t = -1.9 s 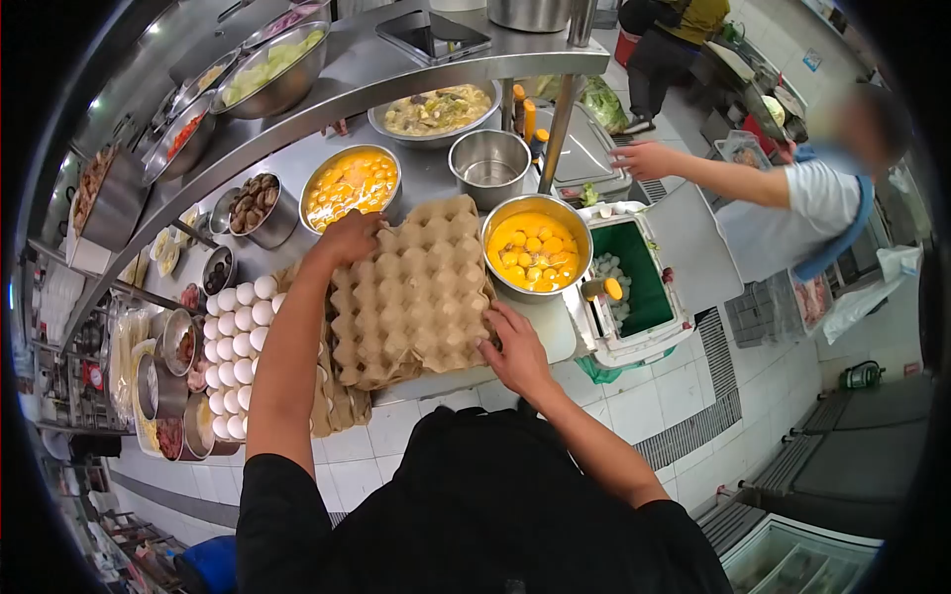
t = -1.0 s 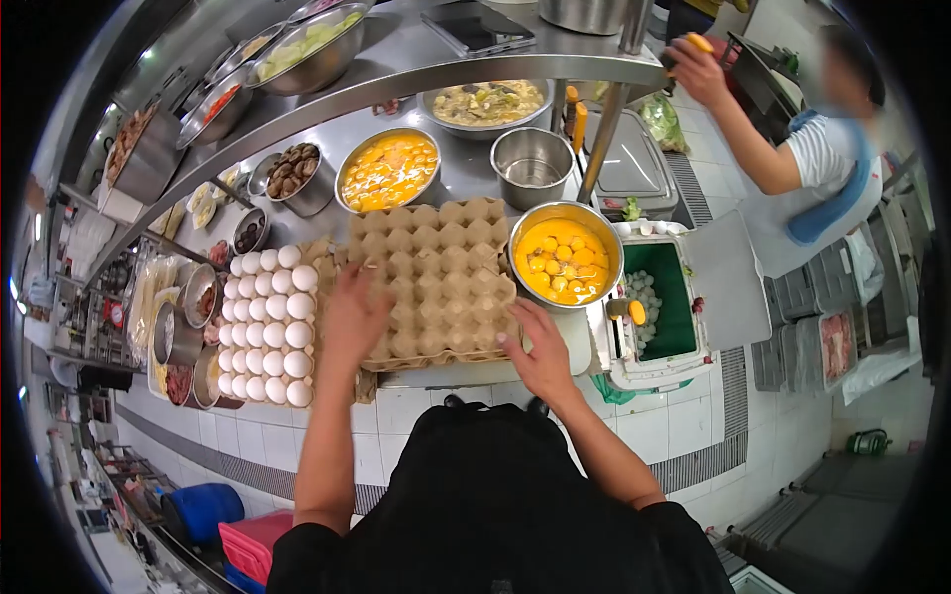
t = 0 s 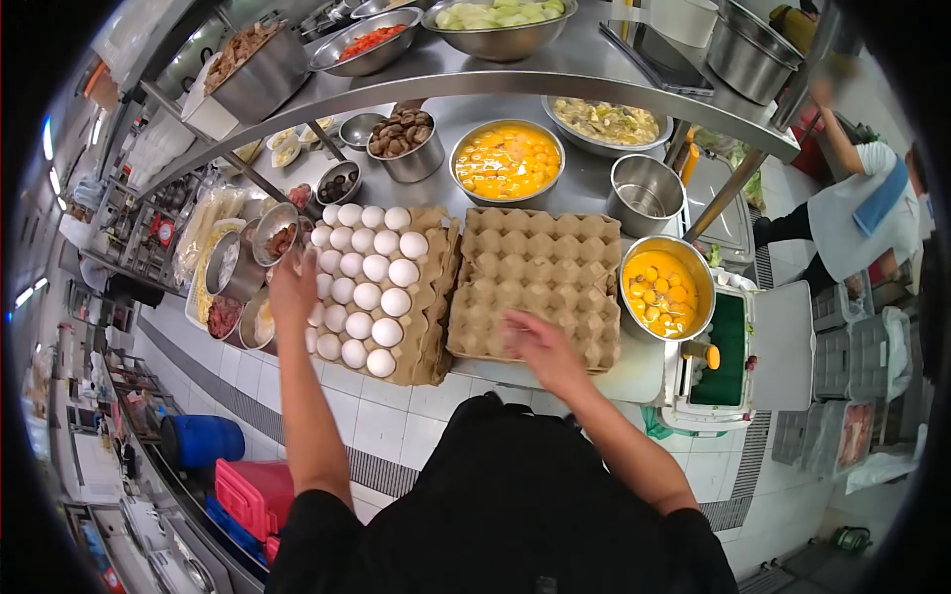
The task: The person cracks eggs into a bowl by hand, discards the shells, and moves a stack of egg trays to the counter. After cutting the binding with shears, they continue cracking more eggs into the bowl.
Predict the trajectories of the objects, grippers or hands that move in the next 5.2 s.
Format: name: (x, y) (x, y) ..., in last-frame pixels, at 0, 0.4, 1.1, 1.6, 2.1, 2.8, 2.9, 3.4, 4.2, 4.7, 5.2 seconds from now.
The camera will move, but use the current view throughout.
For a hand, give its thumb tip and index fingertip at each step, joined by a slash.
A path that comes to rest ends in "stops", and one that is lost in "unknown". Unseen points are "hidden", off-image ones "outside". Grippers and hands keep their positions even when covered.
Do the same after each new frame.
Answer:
cardboard tray of white eggs: (371, 293) (357, 290) (507, 266) (537, 282) stops
white egg: (397, 218) (396, 218) (541, 176) (573, 211) (581, 202) (613, 308) (608, 309) (610, 280) (750, 235) (711, 243) (688, 256)
white egg: (331, 215) (329, 214) (441, 177) (489, 204) (485, 190) (615, 226) (609, 230) (605, 215) (599, 191) (687, 229) (660, 245)
white egg: (373, 217) (370, 216) (508, 175) (547, 208) (552, 198) (615, 279) stops
white egg: (351, 215) (348, 213) (473, 174) (517, 204) (518, 193) (616, 251) stops
left hand: (311, 252)/(296, 248) (286, 263)/(292, 264) (407, 261)/(402, 244) (485, 283)/(456, 270) (455, 263)/(448, 252) (542, 210)/(554, 202) (540, 214)/(548, 207) (614, 238)/(618, 229) (611, 174)/(616, 169) (708, 252)/(721, 233) (678, 259)/(688, 244)
right hand: (507, 335)/(505, 315) (400, 309)/(425, 284) (575, 284)/(607, 255) (593, 323)/(615, 298) (639, 296)/(644, 284) (528, 368)/(540, 358) (527, 381)/(536, 367) (613, 320)/(604, 302) (753, 227)/(750, 221) (723, 239)/(709, 230) (690, 255)/(679, 245)

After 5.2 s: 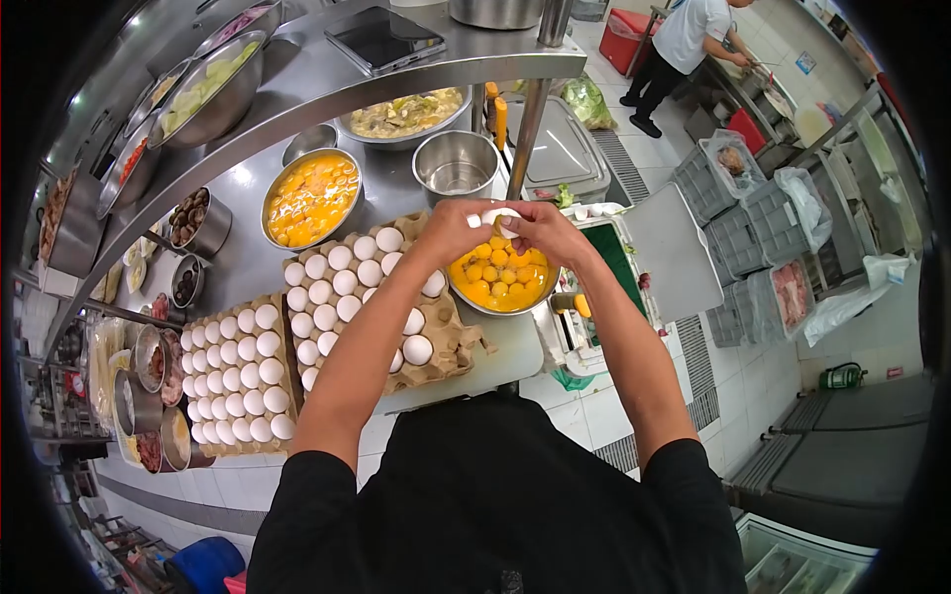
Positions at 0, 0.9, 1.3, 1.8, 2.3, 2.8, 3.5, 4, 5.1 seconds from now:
white egg: (474, 221) (569, 172) (535, 178) (522, 214) hidden hidden hidden hidden hidden
white egg: (432, 284) hidden hidden hidden (429, 282) (458, 242) (522, 184) (511, 221) hidden
white egg: (422, 252) (422, 252) (422, 252) (422, 252) (423, 250) (371, 211) (486, 186) (483, 224) (518, 202)
left hand: (491, 231)/(499, 209) (531, 176)/(537, 176) (507, 194)/(504, 167) (512, 231)/(529, 199) (420, 260)/(425, 233) (365, 192)/(376, 190) (511, 195)/(515, 170) (492, 230)/(503, 208) (511, 209)/(517, 182)
right hand: (502, 221)/(490, 214) (567, 164)/(566, 159) (536, 165)/(531, 161) (516, 215)/(516, 205) (445, 295)/(438, 264) (459, 258)/(456, 231) (533, 170)/(521, 164) (510, 229)/(510, 203) (530, 184)/(514, 185)

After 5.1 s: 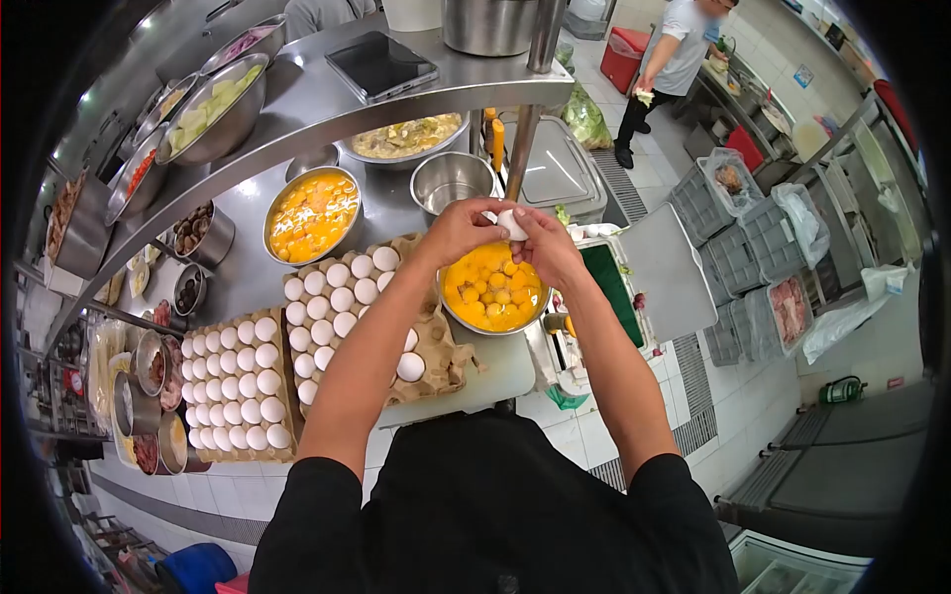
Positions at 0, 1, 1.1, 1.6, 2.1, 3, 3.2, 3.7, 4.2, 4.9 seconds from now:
white egg: (410, 367) (407, 368) (408, 370) (567, 188) (500, 241) hidden hidden hidden hidden hidden
white egg: (386, 258) (381, 252) (366, 236) (445, 237) (475, 239) (566, 182) (523, 207) (550, 220) hidden hidden
white egg: (403, 338) (403, 338) (403, 338) (403, 338) (403, 338) (403, 338) (403, 338) (403, 338) (403, 338) (472, 249)
white egg: (390, 284) (390, 284) (390, 284) (390, 284) (390, 284) (390, 284) (390, 284) (390, 284) (393, 284) (344, 264)
left hand: (502, 232)/(509, 205) (381, 260)/(382, 238) (370, 236)/(372, 222) (461, 214)/(465, 198) (495, 248)/(502, 224) (502, 200)/(505, 191) (504, 217)/(509, 190) (541, 236)/(551, 211) (398, 274)/(396, 253) (338, 242)/(347, 240)
right hand: (521, 207)/(506, 208) (414, 386)/(399, 359) (415, 389)/(400, 363) (552, 175)/(553, 174) (504, 227)/(491, 227) (563, 174)/(560, 170) (528, 193)/(523, 186) (543, 222)/(543, 210) (602, 252)/(609, 239) (473, 255)/(480, 231)

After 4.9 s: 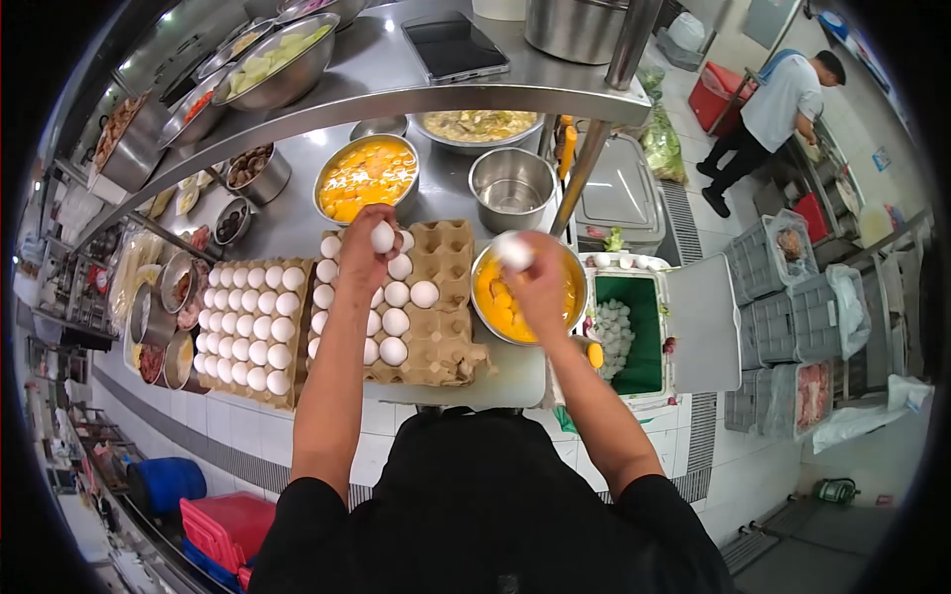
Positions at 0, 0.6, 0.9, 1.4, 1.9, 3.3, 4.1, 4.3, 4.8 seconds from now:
white egg: (513, 252) (557, 238) (573, 246) hidden hidden hidden hidden hidden hidden
white egg: (382, 236) (529, 225) (545, 246) (638, 215) (557, 238) hidden hidden hidden hidden
white egg: (423, 294) (423, 294) (423, 294) (423, 294) hidden (599, 233) (552, 243) (549, 246) hidden
white egg: (401, 241) (401, 241) (401, 241) (401, 241) (401, 241) (399, 239) (525, 234) (513, 243) (604, 235)
left hand: (381, 213)/(391, 214) (547, 244)/(560, 225) (557, 257)/(573, 226) (565, 211)/(574, 210) (549, 244)/(563, 223) (397, 241)/(403, 225) (543, 253)/(553, 230) (528, 251)/(539, 232) (626, 239)/(627, 218)
right hand: (511, 259)/(524, 237) (575, 226)/(559, 226) (559, 247)/(562, 234) (625, 204)/(630, 196) (565, 228)/(550, 228) (609, 225)/(607, 216) (558, 234)/(543, 229) (540, 254)/(542, 236) (637, 263)/(655, 235)

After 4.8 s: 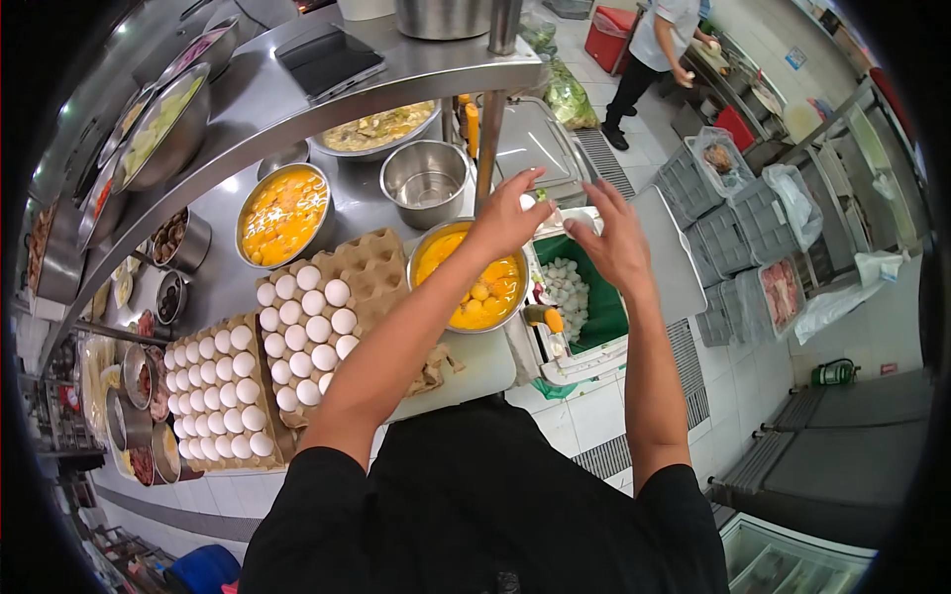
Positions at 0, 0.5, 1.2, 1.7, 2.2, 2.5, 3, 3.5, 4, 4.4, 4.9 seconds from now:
white egg: (526, 202) (544, 174) (480, 236) hidden hidden hidden hidden hidden hidden hidden hidden
white egg: (354, 378) (354, 378) (354, 378) (354, 378) (416, 276) (511, 174) (463, 240) hidden hidden hidden hidden
white egg: (337, 293) (337, 293) (337, 293) (336, 292) (310, 264) (421, 236) (435, 241) (522, 224) (499, 195) (478, 234) hidden
left hand: (550, 200)/(546, 179) (460, 191)/(477, 189) (473, 250)/(487, 219) (331, 302)/(334, 276) (307, 243)/(313, 237) (432, 209)/(438, 192) (456, 254)/(459, 228) (522, 191)/(531, 188) (473, 213)/(475, 183) (463, 242)/(472, 221) (341, 316)/(341, 296)
right hand: (567, 220)/(578, 188) (547, 163)/(539, 153) (482, 239)/(480, 222) (398, 347)/(395, 325) (415, 288)/(416, 256) (521, 164)/(519, 162) (469, 235)/(459, 230) (522, 232)/(532, 200) (501, 184)/(492, 177) (479, 246)/(483, 233) (466, 271)/(473, 257)

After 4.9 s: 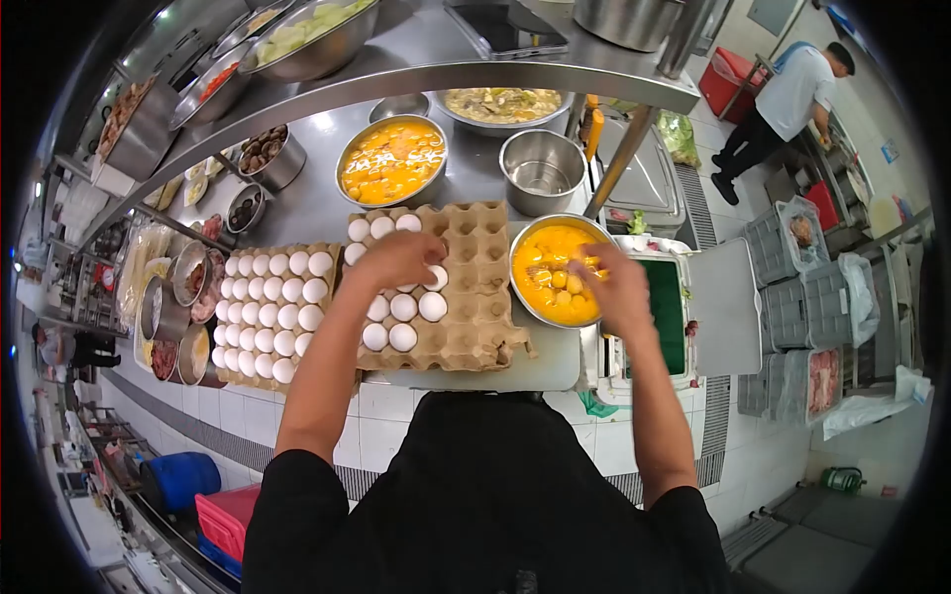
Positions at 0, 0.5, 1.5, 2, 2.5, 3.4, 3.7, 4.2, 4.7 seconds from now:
white egg: (432, 306) (453, 279) (580, 236) (669, 261) hidden hidden hidden hidden hidden
white egg: (434, 278) (383, 221) (554, 231) (641, 235) (626, 183) (630, 244) hidden hidden hidden
white egg: (403, 337) (403, 337) (403, 337) (403, 337) (403, 337) (403, 337) (402, 336) (544, 236) (617, 203)
white egg: (409, 226) (409, 226) (409, 226) (409, 226) (409, 226) (410, 225) (406, 222) (410, 209) (575, 198)
left hand: (437, 272)/(441, 253) (378, 201)/(394, 199) (568, 242)/(578, 223) (661, 238)/(655, 210) (596, 200)/(595, 180) (412, 219)/(418, 200) (403, 228)/(404, 210) (407, 181)/(420, 177) (595, 213)/(604, 182)
right hand: (576, 265)/(583, 254) (457, 290)/(452, 260) (586, 239)/(573, 226) (678, 243)/(692, 222) (643, 180)/(642, 176) (629, 242)/(636, 229) (410, 356)/(404, 326) (531, 246)/(549, 224) (641, 192)/(627, 186)

